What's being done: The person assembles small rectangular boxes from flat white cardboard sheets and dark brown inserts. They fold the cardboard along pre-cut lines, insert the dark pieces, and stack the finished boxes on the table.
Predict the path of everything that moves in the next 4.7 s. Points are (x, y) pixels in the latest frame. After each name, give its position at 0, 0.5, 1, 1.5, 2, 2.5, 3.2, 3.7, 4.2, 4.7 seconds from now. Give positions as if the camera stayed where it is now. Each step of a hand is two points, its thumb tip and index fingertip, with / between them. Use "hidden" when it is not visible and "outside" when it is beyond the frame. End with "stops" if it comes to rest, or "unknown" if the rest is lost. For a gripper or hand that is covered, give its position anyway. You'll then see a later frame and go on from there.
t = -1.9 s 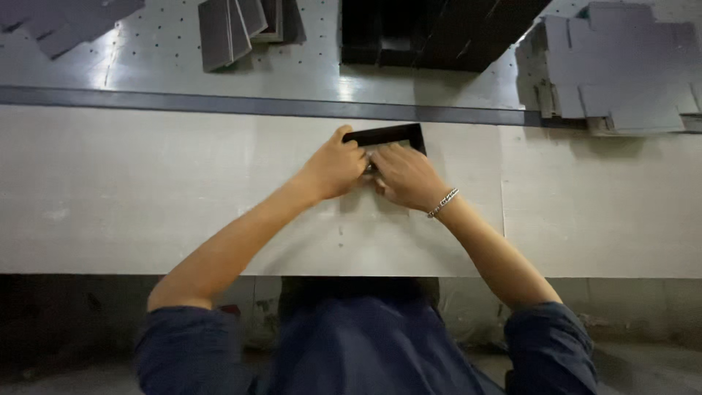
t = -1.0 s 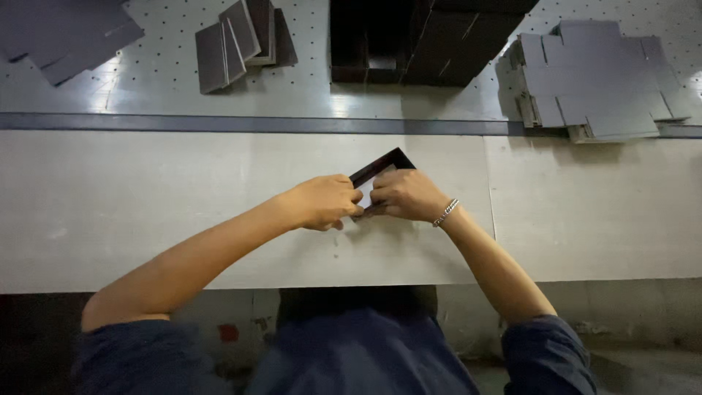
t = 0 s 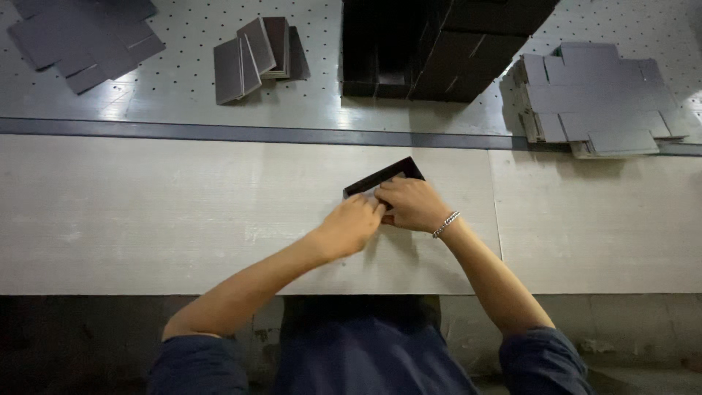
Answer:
small dark open cardboard box: (385, 187) (385, 186) (383, 187) (376, 196) (367, 183) (366, 185) (365, 183) (379, 111) (385, 164) (386, 164)
dark brown rectangular insert: (227, 72) (227, 72) (227, 72) (227, 72) (227, 72) (227, 72) (227, 72) (227, 72) (229, 55) (206, 82)
left hand: (370, 225)/(376, 211) (363, 229)/(360, 212) (358, 221)/(357, 213) (356, 212)/(363, 204) (370, 206)/(373, 206) (376, 212)/(372, 206) (367, 217)/(370, 200) (349, 130)/(359, 128) (260, 87)/(235, 50) (213, 84)/(216, 78)
right hand: (385, 222)/(384, 202) (377, 217)/(385, 202) (375, 218)/(383, 204) (391, 225)/(394, 206) (393, 215)/(391, 212) (396, 227)/(386, 216) (386, 233)/(377, 208) (417, 178)/(435, 147) (413, 173)/(416, 164) (416, 173)/(422, 157)

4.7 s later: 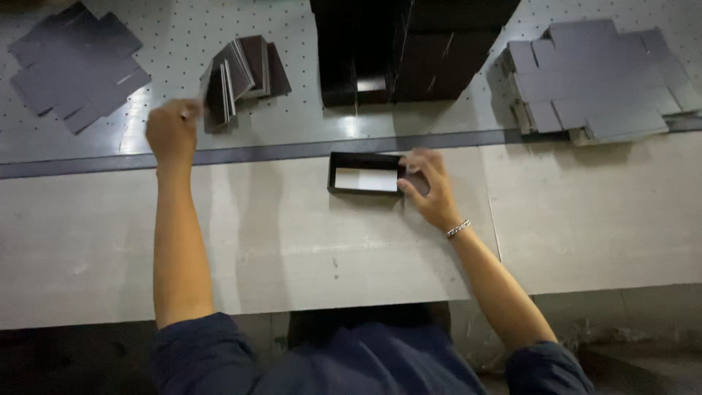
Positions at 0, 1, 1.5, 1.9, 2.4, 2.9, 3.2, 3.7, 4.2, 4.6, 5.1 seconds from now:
small dark open cardboard box: (366, 174) (374, 188) (376, 182) (377, 178) (376, 180) (367, 183) (349, 93) (350, 47) (356, 52) stops
dark brown rectangular insert: (189, 111) (379, 182) (377, 181) (390, 179) (394, 178) (371, 186) hidden hidden hidden hidden hidden
left hand: (193, 112)/(195, 107) (348, 213)/(343, 165) (348, 209)/(350, 192) (380, 191)/(380, 189) (388, 189)/(398, 191) (351, 212)/(362, 204) (328, 123)/(332, 120) (330, 58)/(340, 51) (338, 57)/(342, 47) (337, 56)/(342, 42) (339, 52)/(342, 31)
right hand: (397, 180)/(402, 164) (404, 180)/(405, 182) (395, 185)/(408, 193) (419, 167)/(417, 156) (412, 167)/(405, 162) (406, 171)/(396, 168) (441, 165)/(446, 156) (436, 162)/(440, 150) (430, 159)/(433, 158) stops

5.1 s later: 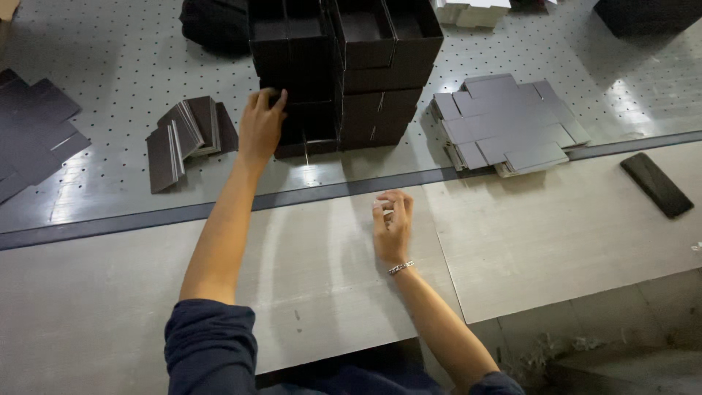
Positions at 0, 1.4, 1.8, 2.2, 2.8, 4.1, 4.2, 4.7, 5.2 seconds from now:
small dark open cardboard box: (301, 105) (302, 121) stops
white die-cut cardboard sheet with dark back: (506, 122) (573, 103) (588, 176) (366, 257) (334, 262) (331, 251) stops
left hand: (284, 110)/(286, 92) (316, 271)/(316, 238) (392, 298)/(389, 246) (346, 298)/(371, 284) (303, 293)/(314, 284) (317, 261)/(276, 227) (310, 270)/(309, 262) (307, 302)/(313, 302) (326, 308)/(326, 282)
right hand: (377, 204)/(379, 202) (624, 105)/(613, 107) (698, 240)/(701, 231) (487, 243)/(484, 238) (373, 330)/(359, 289) (348, 254)/(376, 220) (357, 261)/(366, 256) (368, 299)/(359, 292) (348, 280)/(337, 258)

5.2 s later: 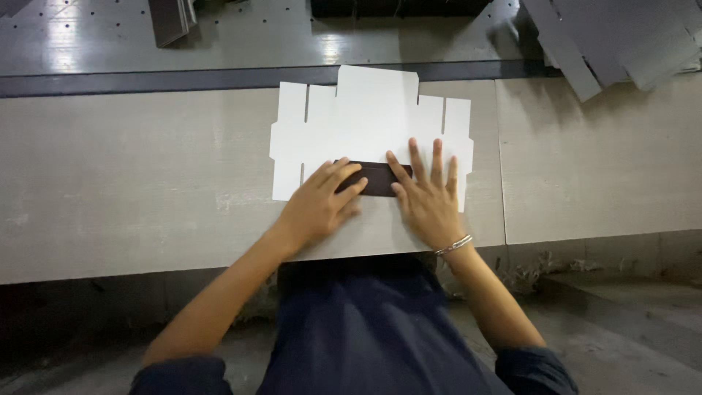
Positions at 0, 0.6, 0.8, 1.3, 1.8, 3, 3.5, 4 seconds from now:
white die-cut cardboard sheet with dark back: (372, 143) (371, 141) (373, 140) (372, 146) (366, 178) (360, 148) stops
left hand: (364, 210)/(366, 181) (361, 199)/(366, 168) (365, 190)/(366, 166) (371, 160)/(378, 126) (380, 210)/(386, 204) (316, 184)/(341, 172) (348, 164)/(351, 139) (361, 160)/(336, 106)
right hand: (394, 184)/(384, 156) (394, 191)/(391, 156) (383, 196)/(389, 166) (390, 151)/(383, 127) (428, 119)/(440, 102) (420, 186)/(394, 173) (381, 147)/(377, 123) (372, 154)/(398, 108)

